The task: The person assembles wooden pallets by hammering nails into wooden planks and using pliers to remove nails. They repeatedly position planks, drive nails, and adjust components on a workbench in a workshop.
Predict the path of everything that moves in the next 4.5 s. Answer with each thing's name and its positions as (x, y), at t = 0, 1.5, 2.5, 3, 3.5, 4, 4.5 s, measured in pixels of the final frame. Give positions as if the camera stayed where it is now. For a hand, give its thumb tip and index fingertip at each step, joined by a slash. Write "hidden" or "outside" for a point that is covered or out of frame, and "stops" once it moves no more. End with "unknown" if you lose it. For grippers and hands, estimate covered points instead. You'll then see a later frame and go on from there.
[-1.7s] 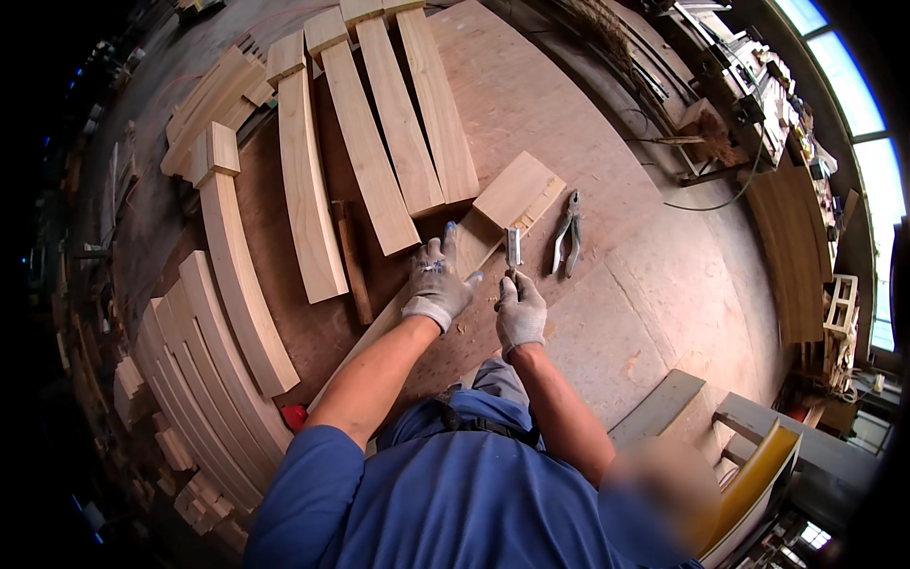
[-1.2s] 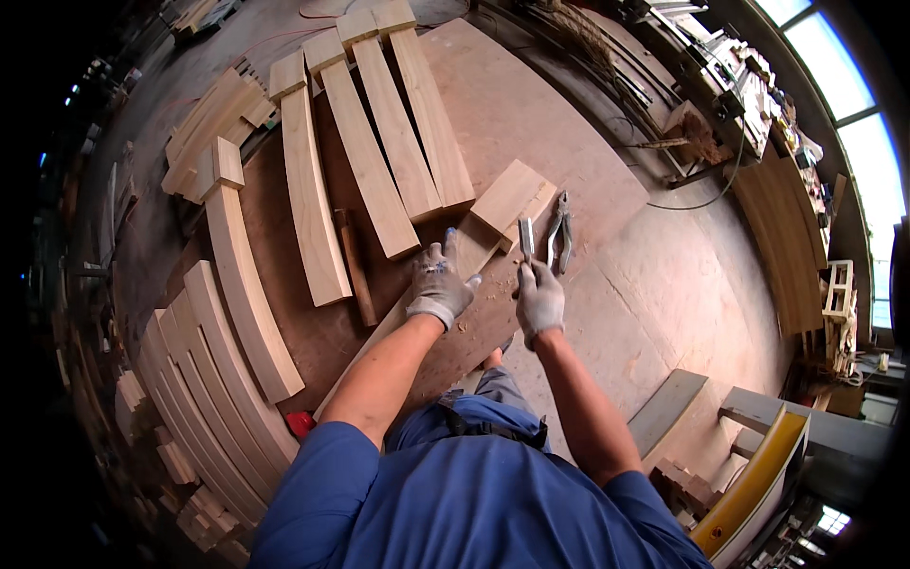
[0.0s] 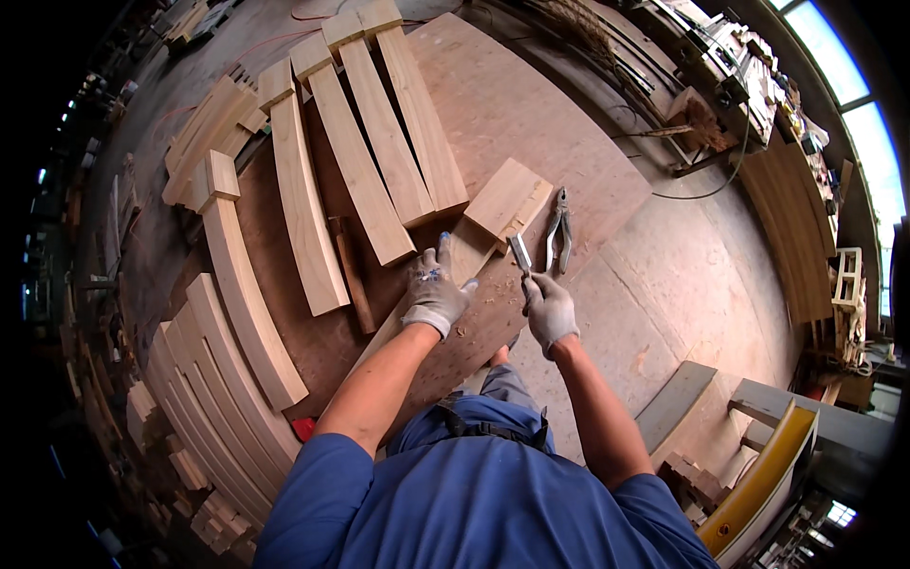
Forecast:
metal chisel: (523, 265) (527, 241) (528, 242) (534, 218) (535, 216) (543, 215) (553, 213)
right hand: (526, 278)/(524, 278) (529, 261)/(526, 262) (531, 260)/(529, 262) (534, 235)/(532, 237) (534, 231)/(533, 234) (539, 233)/(533, 237) (544, 228)/(541, 229)

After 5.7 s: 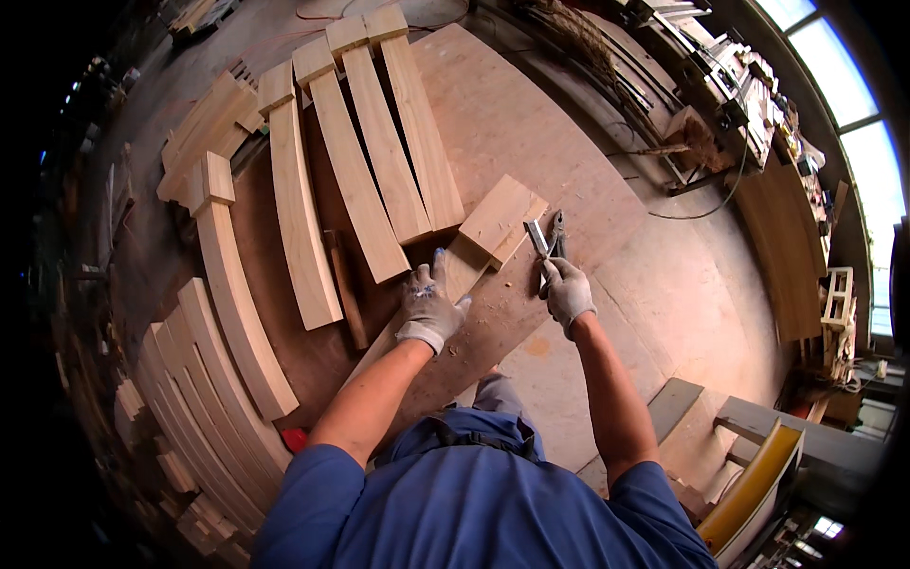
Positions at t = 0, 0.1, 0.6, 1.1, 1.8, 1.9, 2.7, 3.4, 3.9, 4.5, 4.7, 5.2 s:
metal chisel: (542, 248) (544, 244) (544, 236) (548, 229) (547, 243) (546, 243) (531, 254) (529, 268) (512, 248) (522, 250) (556, 243) (608, 252)
curved wooden plank with end block: (434, 296) (436, 297) (429, 313) stops
left hand: (466, 300)/(436, 249) (467, 299)/(437, 248) (469, 292)/(427, 261) (470, 292)/(429, 261) (472, 289)/(430, 261) (472, 289)/(430, 261) (472, 287)/(428, 259) (474, 286)/(430, 259) (473, 285)/(430, 258) (474, 285)/(432, 259) (475, 284)/(433, 257) (524, 261)/(483, 212)
right hand: (545, 264)/(541, 269) (551, 260)/(548, 266) (556, 248)/(553, 253) (564, 246)/(562, 248) (558, 255)/(556, 256) (560, 255)/(559, 257) (545, 266)/(545, 268) (536, 280)/(535, 279) (516, 270)/(517, 271) (527, 269)/(525, 271) (555, 261)/(548, 265) (605, 269)/(599, 272)

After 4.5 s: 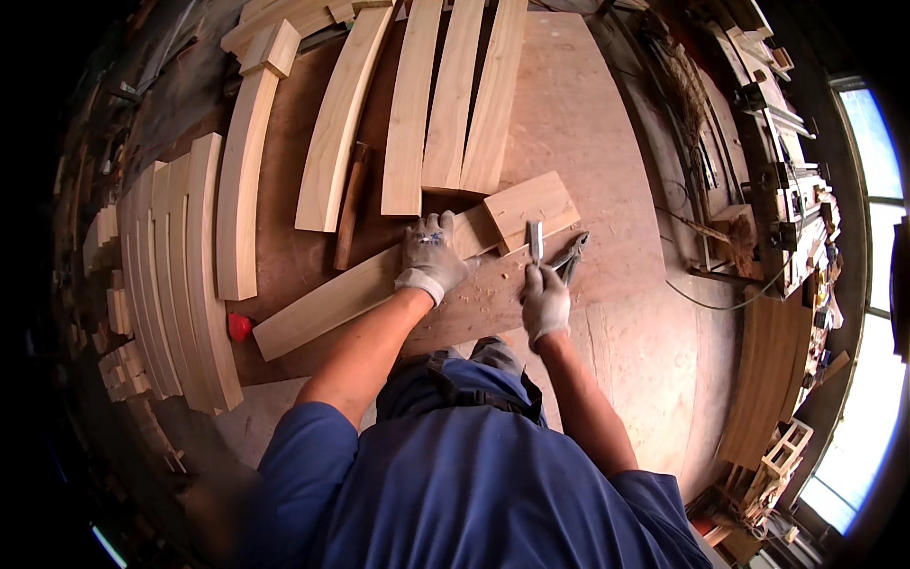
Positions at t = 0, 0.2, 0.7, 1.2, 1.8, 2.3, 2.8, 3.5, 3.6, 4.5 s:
metal chisel: (536, 252) (571, 262) (613, 295) (657, 253) (516, 168) (350, 278) (284, 266) (266, 234) stops
curved wooden plank with end block: (419, 263) (420, 263) (414, 264) (414, 264) (414, 264) (414, 264) (414, 264) (414, 264) (421, 263) (424, 283)
left hand: (475, 261)/(448, 218) (476, 260)/(450, 216) (533, 262)/(518, 197) (578, 293)/(591, 250) (490, 271)/(470, 253) (374, 273)/(389, 278) (302, 279)/(305, 283) (382, 307)/(362, 255) (387, 310)/(369, 256) (396, 330)/(392, 268)
right hand: (532, 271)/(529, 272) (561, 277)/(553, 278) (603, 309)/(595, 309) (641, 270)/(638, 265) (522, 210)/(523, 181) (455, 292)/(450, 249) (447, 302)/(448, 244) (495, 309)/(521, 289) (506, 306)/(536, 288) (545, 295)/(572, 286)

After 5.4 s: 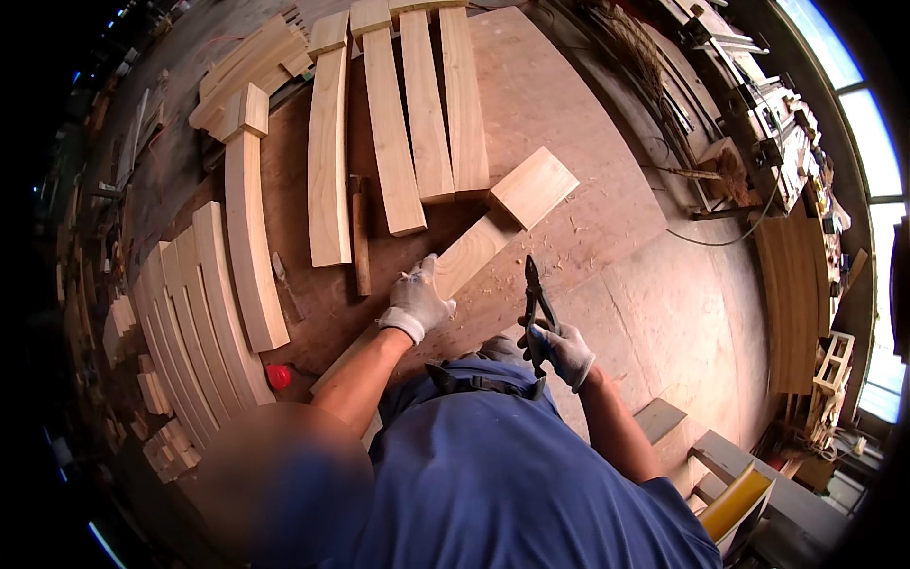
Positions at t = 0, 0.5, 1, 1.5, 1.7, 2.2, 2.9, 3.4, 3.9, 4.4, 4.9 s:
metal pliers: (536, 303) (539, 319) (537, 328) (522, 310) (509, 295) (509, 293) (509, 280) (540, 286) (548, 306) (506, 292) (501, 279)
curved wooden plank with end block: (448, 275) (441, 277) (459, 310) (454, 285) stops
left hand: (449, 301)/(431, 255) (438, 308)/(420, 262) (455, 333)/(445, 286) (456, 315)/(439, 262) (476, 300)/(459, 248) stops
right hand: (532, 327)/(522, 324) (533, 346)/(528, 342) (535, 358)/(528, 356) (522, 333)/(507, 332) (510, 318)/(494, 321) (507, 312)/(489, 315) (513, 284)/(489, 300) (564, 300)/(548, 326) (550, 323)/(545, 335) (513, 316)/(496, 324) (505, 294)/(481, 303)

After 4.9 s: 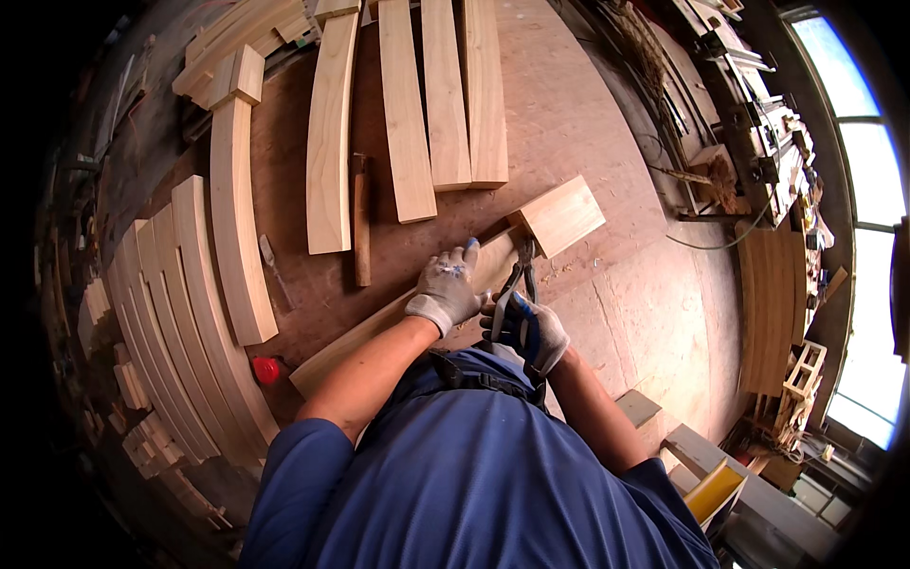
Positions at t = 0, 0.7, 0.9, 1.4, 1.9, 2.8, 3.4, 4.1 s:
metal pliers: (520, 280) (516, 273) (518, 271) (538, 276) (569, 302) (514, 276) (540, 279) (561, 302)
left hand: (485, 290)/(470, 241) (468, 303)/(455, 247) (464, 306)/(449, 253) stops
right hand: (517, 292)/(491, 299) (509, 279)/(485, 291) (504, 273)/(478, 286) (547, 283)/(520, 308) (581, 315)/(574, 339) (505, 276)/(477, 286) (545, 281)/(526, 311) (565, 319)/(558, 331)

